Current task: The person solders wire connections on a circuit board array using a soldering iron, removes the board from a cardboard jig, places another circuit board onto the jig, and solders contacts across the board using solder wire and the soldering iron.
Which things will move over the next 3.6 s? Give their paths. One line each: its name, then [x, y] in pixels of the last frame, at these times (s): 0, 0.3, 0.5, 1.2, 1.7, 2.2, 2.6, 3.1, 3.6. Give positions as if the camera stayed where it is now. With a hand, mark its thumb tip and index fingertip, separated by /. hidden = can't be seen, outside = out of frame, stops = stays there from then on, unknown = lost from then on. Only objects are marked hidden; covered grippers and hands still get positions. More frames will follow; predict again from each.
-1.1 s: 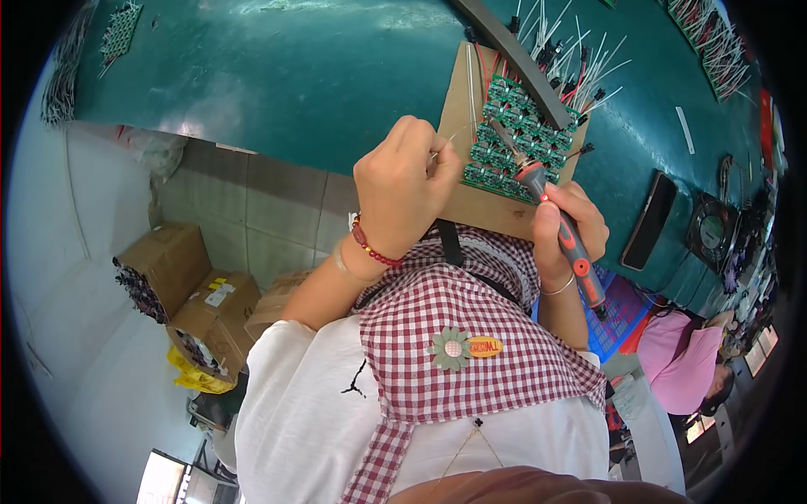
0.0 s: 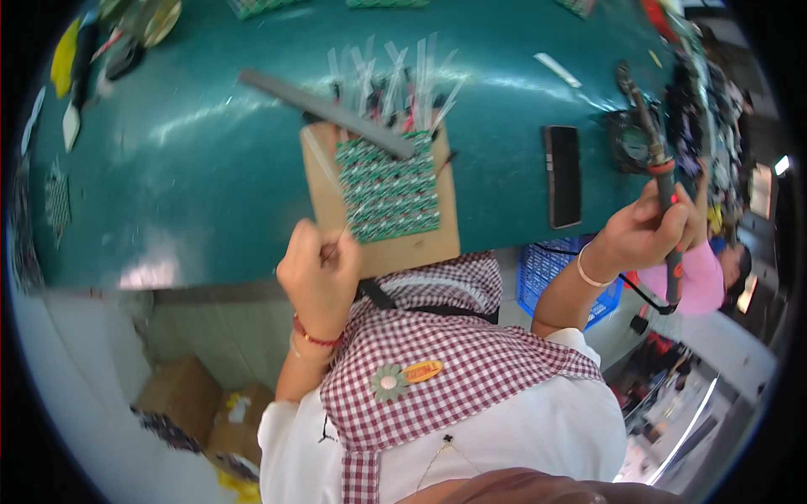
grey and red soldering iron: [664, 183] [733, 228] [694, 137] [448, 221] [430, 227] [442, 224] [428, 231] [440, 228] [444, 227]
thin silver solder wire: hidden hidden hidden [320, 213] [330, 204] [329, 205] [332, 204] [331, 206] [349, 199]
left hand: [343, 237]/[332, 247] [338, 238]/[330, 251] [327, 245]/[320, 258] [315, 225]/[307, 234] [326, 216]/[317, 225] [325, 220]/[316, 229] [330, 216]/[320, 223] [329, 219]/[319, 229] [341, 208]/[332, 219]
right hand: [675, 208]/[665, 195] [730, 188]/[731, 184] [689, 112]/[684, 109] [435, 217]/[432, 199] [417, 223]/[411, 206] [431, 227]/[430, 208] [415, 227]/[411, 210] [436, 232]/[437, 214] [438, 224]/[434, 209]

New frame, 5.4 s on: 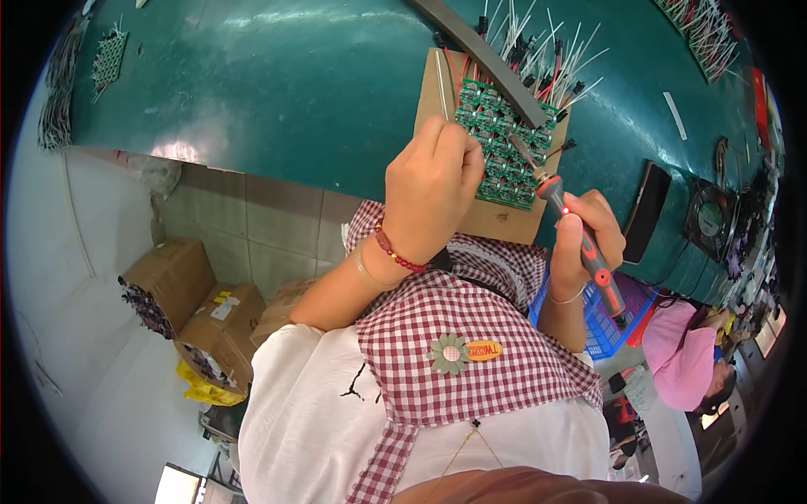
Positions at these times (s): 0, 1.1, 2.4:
grey and red soldering iron: [567, 219] [577, 225] [616, 234]
left hand: [466, 146]/[462, 149] [494, 149]/[492, 150] [480, 150]/[477, 148]
right hand: [564, 211]/[568, 196] [575, 216]/[577, 204] [618, 239]/[625, 222]

